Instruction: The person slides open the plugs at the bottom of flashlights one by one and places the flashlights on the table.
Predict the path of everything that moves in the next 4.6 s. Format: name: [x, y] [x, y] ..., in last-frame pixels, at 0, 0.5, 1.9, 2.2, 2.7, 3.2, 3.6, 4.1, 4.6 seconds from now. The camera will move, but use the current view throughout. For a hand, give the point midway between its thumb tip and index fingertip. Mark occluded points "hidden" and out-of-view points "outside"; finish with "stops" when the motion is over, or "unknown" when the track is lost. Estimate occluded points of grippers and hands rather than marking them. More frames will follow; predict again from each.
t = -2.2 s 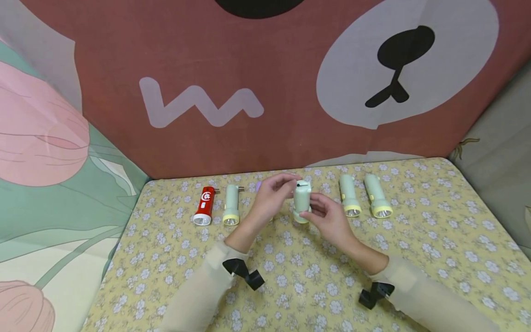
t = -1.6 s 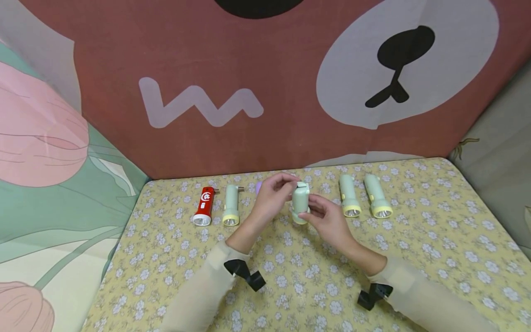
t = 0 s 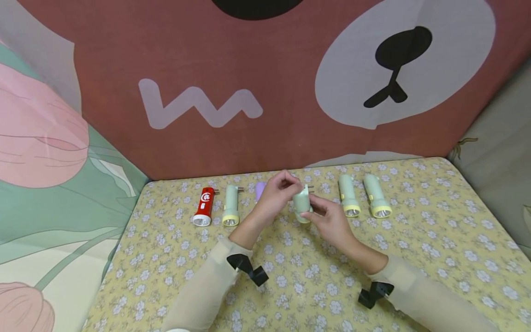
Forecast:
mint green flashlight with yellow rim: [302, 203] [302, 203] [304, 199] [304, 198] [304, 199] [300, 195] [300, 194] [302, 188] [303, 189]
left hand: [303, 186] [305, 186] [304, 178] [304, 179] [304, 179] [298, 172] [297, 170] [297, 172] [298, 177]

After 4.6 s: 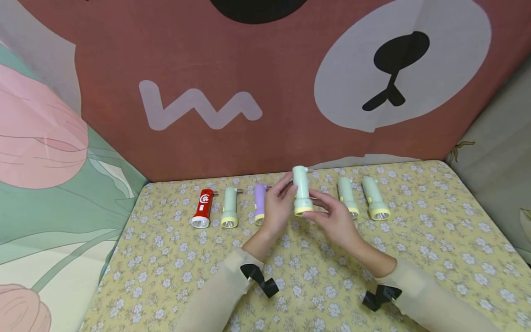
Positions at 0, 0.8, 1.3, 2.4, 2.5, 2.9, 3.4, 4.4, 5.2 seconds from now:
mint green flashlight with yellow rim: [302, 191] [298, 198] stops
left hand: [297, 179] [293, 188] [293, 190] [292, 191] [293, 191] [293, 191] [293, 191] [292, 190] [297, 180]

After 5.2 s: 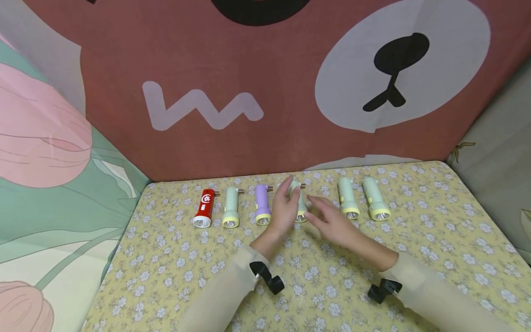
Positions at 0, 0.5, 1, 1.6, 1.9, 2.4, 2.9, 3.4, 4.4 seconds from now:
left hand: [298, 180] [310, 176] [328, 176] [338, 176] [340, 179] [347, 184] [348, 186] [347, 187] [349, 181]
right hand: [309, 204] [325, 204] [343, 200] [349, 199] stops

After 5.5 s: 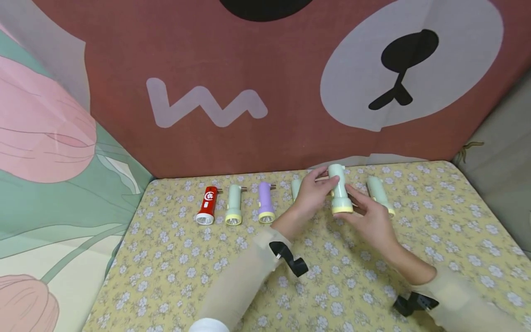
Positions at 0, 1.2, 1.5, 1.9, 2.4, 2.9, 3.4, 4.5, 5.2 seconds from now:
mint green flashlight with yellow rim: [339, 189] [324, 196] [323, 196] [323, 196] [325, 199] [325, 199] [326, 200] [324, 203] [324, 206]
left hand: [337, 171] [321, 175] [319, 174] [320, 175] [326, 182] [325, 184] stops
right hand: [344, 199] [329, 208] [328, 206] [330, 201] [331, 201] [328, 203] [327, 204] [325, 207] [325, 210]

